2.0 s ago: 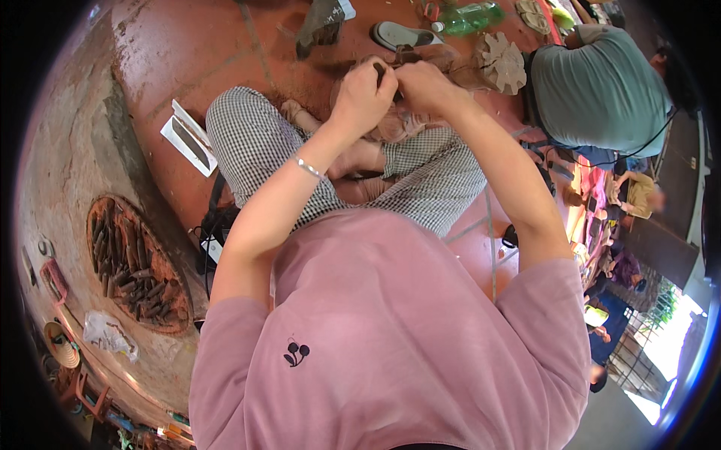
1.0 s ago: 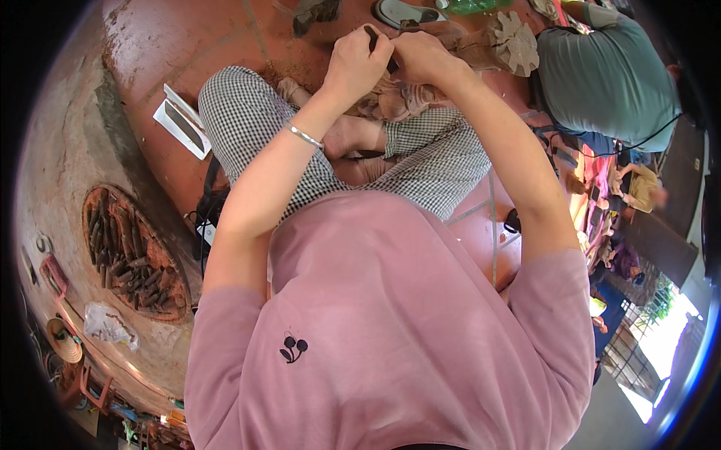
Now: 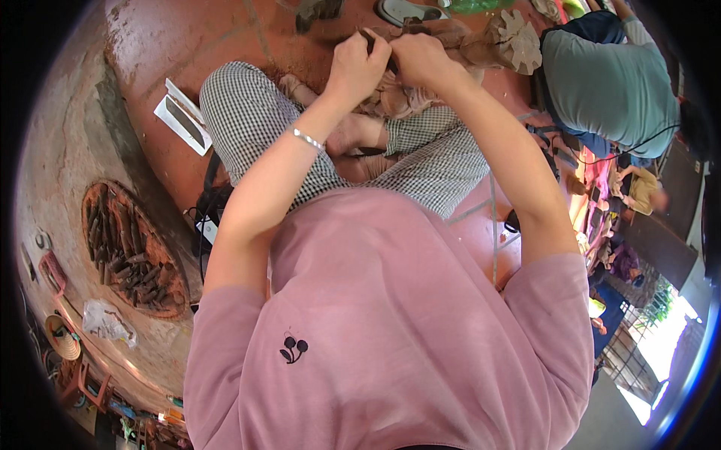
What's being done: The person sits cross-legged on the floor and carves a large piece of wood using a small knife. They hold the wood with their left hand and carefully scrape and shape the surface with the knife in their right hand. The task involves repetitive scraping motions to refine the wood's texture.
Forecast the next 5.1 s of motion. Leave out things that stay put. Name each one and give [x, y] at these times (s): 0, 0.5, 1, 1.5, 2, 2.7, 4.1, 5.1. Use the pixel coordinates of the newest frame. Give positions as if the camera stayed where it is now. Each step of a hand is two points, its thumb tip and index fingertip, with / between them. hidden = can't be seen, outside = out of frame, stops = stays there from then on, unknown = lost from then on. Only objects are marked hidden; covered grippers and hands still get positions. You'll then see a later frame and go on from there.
flat dark metal carving knife: [379, 52] [382, 55] [382, 51] [391, 69] [402, 55] [406, 58] hidden [410, 133]
left hand: [383, 41]/[380, 44] [388, 46]/[382, 50] [389, 43]/[383, 47] [393, 53]/[389, 57] [411, 56]/[400, 56] [416, 62]/[406, 60] [378, 89]/[378, 85] [407, 126]/[406, 119]
right hand: [399, 70]/[396, 63] [399, 76]/[395, 65] [400, 73]/[395, 63] [407, 82]/[397, 68] [411, 80]/[410, 66] [410, 82]/[406, 69] [345, 129]/[393, 88] [399, 139]/[409, 130]

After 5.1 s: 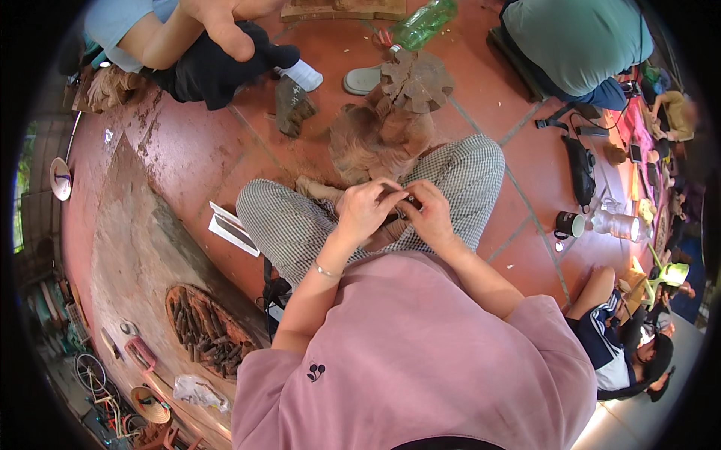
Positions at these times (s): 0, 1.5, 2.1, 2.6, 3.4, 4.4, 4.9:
flat dark metal carving knife: [403, 196] [457, 162] [448, 170] [439, 188] hidden hidden [428, 126]
left hand: [396, 192]/[393, 186] [399, 168]/[415, 176] [437, 191]/[432, 166] [441, 186]/[429, 162] [441, 175]/[421, 146] [429, 146]/[405, 118] [422, 143]/[396, 116]
right hand: [398, 204]/[404, 193] [448, 161]/[440, 159] [418, 167]/[412, 158] [416, 169]/[408, 159] [426, 158]/[415, 149] [424, 154]/[413, 145] [425, 154]/[413, 143]

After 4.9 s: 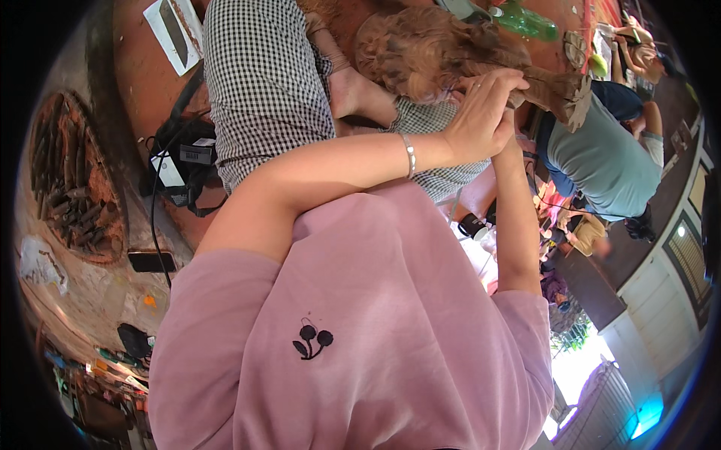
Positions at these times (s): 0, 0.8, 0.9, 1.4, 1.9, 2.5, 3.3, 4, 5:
flat dark metal carving knife: [509, 102] hidden hidden hidden [501, 159] [514, 121] [519, 115] [523, 110] [460, 105]
left hand: [507, 114]/[525, 85] [494, 138]/[520, 114] [489, 143]/[513, 120] [501, 126]/[526, 107] [497, 161]/[516, 157] [513, 124]/[528, 118] [522, 117]/[532, 112] [525, 114]/[537, 108] [428, 81]/[414, 65]
right hand: [463, 104]/[463, 88] [465, 113]/[467, 91] [457, 112]/[457, 98] [456, 103]/[456, 90] [464, 118]/[468, 104] [478, 102]/[480, 88] [485, 93]/[484, 77] [485, 88]/[484, 73] [465, 94]/[464, 87]

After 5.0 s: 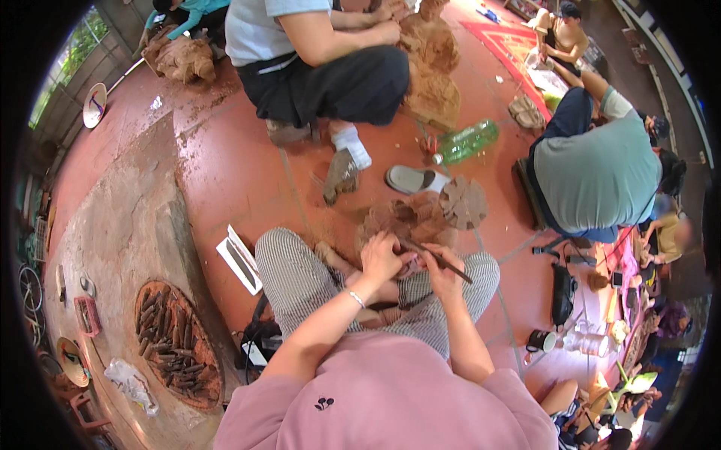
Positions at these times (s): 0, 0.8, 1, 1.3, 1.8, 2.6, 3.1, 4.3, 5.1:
flat dark metal carving knife: [436, 260] [422, 305] [418, 304] [417, 306] [411, 290] [406, 274] [422, 290] [457, 268] [422, 256]
left hand: [410, 256]/[394, 250] [397, 276]/[398, 267] [406, 289]/[414, 277] [406, 289]/[416, 278] [399, 272]/[405, 263] [395, 277]/[398, 272] [387, 276]/[386, 276] [392, 272]/[393, 287] [398, 269]/[399, 283]
right hand: [427, 253]/[425, 247] [426, 279]/[415, 292] [415, 280]/[408, 295] [410, 287]/[407, 305] [419, 282]/[414, 278] [411, 274]/[402, 268] [412, 277]/[401, 280] [427, 267]/[430, 264] [421, 261]/[418, 255]

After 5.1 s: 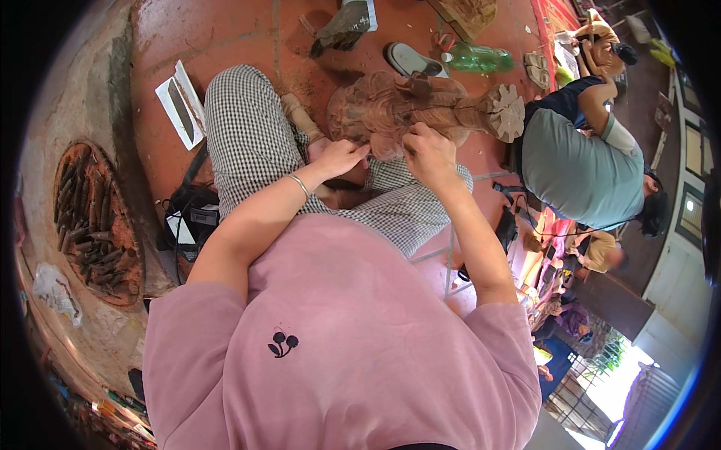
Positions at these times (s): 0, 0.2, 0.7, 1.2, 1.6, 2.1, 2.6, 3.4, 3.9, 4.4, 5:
flat dark metal carving knife: [410, 144] [414, 133] [424, 123] [424, 109] [419, 96] [406, 117] [413, 103] [427, 150] [421, 133] [425, 111] [411, 144]
right hand: [407, 149]/[406, 142] [407, 141]/[408, 133] [408, 133]/[412, 128] [410, 124]/[413, 114] [408, 119]/[411, 108] [409, 129]/[413, 118] [409, 125]/[408, 116] [412, 144]/[411, 138] [409, 135]/[408, 129] [413, 123]/[414, 118] [408, 147]/[407, 139]

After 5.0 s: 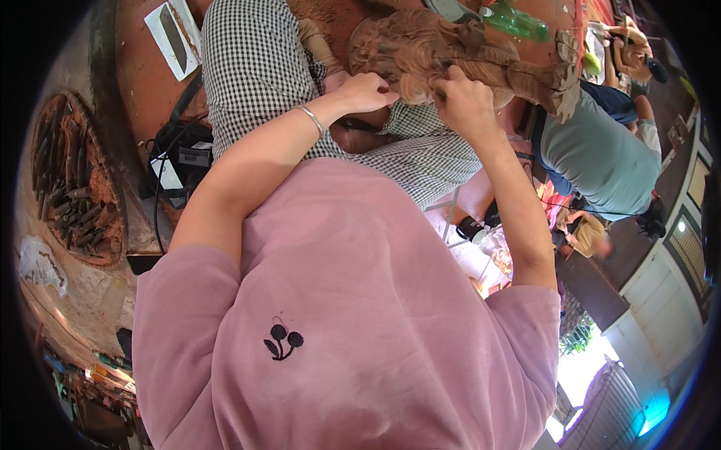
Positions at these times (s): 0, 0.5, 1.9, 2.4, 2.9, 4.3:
flat dark metal carving knife: [442, 92] [459, 64] [447, 89] [463, 76] [397, 108] hidden
left hand: [398, 97]/[387, 102] [397, 97]/[384, 101] [393, 97]/[383, 104] [399, 99]/[393, 93] [417, 112]/[421, 105] [434, 96]/[445, 98]
right hand: [438, 94]/[438, 86] [443, 74]/[449, 66] [447, 91]/[441, 82] [447, 81]/[449, 72] [388, 126]/[422, 105] [380, 108]/[428, 99]

